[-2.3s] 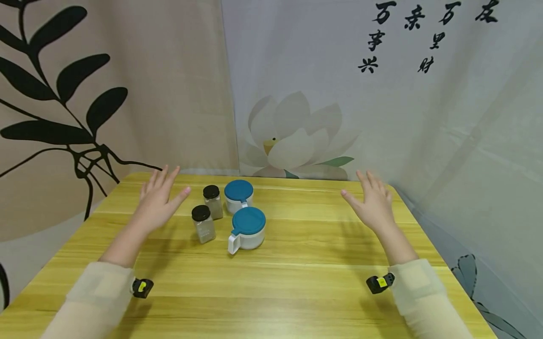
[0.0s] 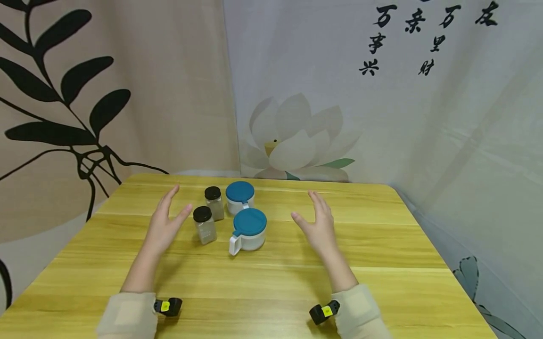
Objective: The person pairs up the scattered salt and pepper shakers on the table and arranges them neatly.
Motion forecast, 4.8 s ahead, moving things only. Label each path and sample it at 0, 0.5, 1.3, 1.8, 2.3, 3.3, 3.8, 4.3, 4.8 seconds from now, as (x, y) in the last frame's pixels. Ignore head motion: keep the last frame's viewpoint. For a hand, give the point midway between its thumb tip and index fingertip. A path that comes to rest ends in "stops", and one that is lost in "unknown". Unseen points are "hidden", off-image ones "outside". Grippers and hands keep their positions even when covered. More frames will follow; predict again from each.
left hand: (180, 194) (179, 195) (188, 201) (192, 204) (194, 206) (200, 208) stops
right hand: (296, 201) (289, 203) (272, 206) (258, 214) (250, 215) (245, 216) stops

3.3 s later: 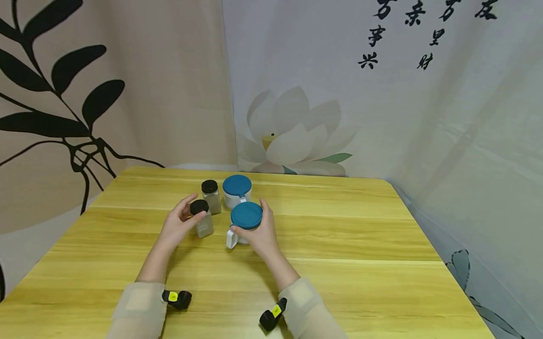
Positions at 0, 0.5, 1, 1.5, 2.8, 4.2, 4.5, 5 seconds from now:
glass shaker with black cap: (202, 218) (202, 218) (203, 218) (202, 219) (205, 219) (212, 218) (215, 217) (220, 218)
white seasoning pot with blue lid: (246, 222) (246, 222) (247, 223) (247, 222) (249, 222) (255, 220) (258, 219) (263, 219)
left hand: (197, 203) (198, 205) (199, 205) (198, 205) (201, 206) (208, 205) (211, 205) (215, 206)
right hand: (242, 210) (242, 212) (241, 213) (242, 213) (243, 213) (249, 210) (252, 210) (257, 210)

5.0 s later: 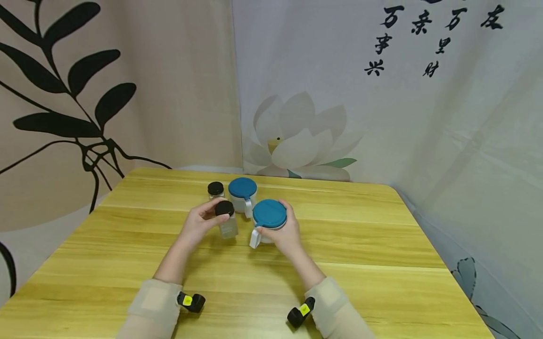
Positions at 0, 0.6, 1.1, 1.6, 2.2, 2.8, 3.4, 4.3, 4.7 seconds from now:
glass shaker with black cap: (227, 219) (232, 221) (239, 223) (246, 224) (255, 225) (261, 226) (268, 227) (282, 230) (287, 231)
white seasoning pot with blue lid: (269, 221) (275, 223) (285, 225) (293, 225) (302, 227) (309, 227) (317, 228) (329, 232) (336, 234)
left hand: (222, 207) (229, 208) (236, 210) (242, 212) (252, 213) (259, 214) (266, 215) (281, 218) (287, 219)
right hand: (263, 212) (270, 214) (278, 216) (289, 218) (298, 220) (305, 220) (313, 221) (326, 226) (331, 227)

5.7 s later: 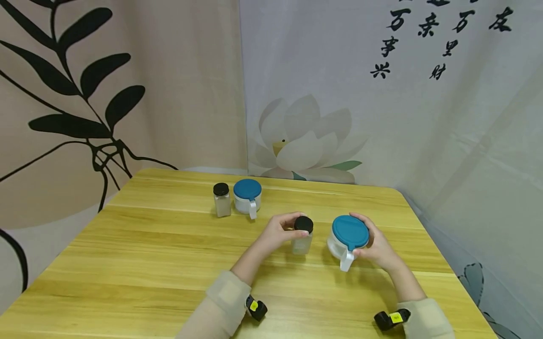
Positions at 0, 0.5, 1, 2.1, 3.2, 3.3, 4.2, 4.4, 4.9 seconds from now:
glass shaker with black cap: (303, 235) (307, 236) (312, 238) (320, 241) (322, 243) stops
white seasoning pot with blue lid: (349, 238) (354, 239) hidden (359, 244) (357, 248) stops
left hand: (303, 224) (309, 225) (313, 227) (321, 231) (323, 233) stops

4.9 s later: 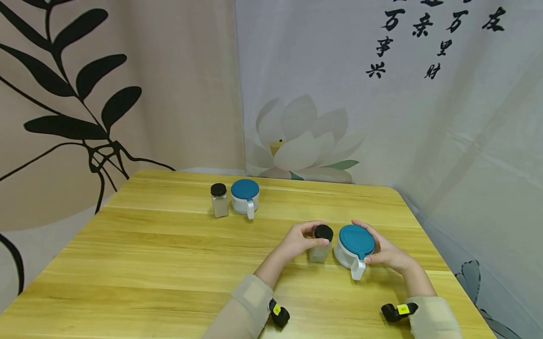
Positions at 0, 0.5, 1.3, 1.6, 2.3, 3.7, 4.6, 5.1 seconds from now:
left hand: (323, 233) (323, 232) (323, 229) (320, 224) (306, 213) (290, 199) (271, 195) (260, 190)
right hand: (352, 238) (352, 237) (356, 231) (357, 228) (362, 219) (360, 212) (353, 211) (349, 211)

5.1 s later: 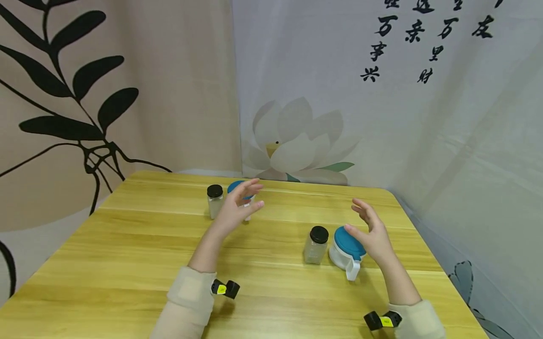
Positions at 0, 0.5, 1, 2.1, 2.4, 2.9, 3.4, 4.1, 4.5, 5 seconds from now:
left hand: (257, 191) (249, 187) (242, 184) (230, 179) (226, 178) (220, 177) (213, 177) (208, 178) (206, 180) (204, 182)
right hand: (344, 211) (341, 210) (335, 206) (311, 196) (303, 194) (295, 191) (285, 189) (273, 187) (270, 188) (266, 191)

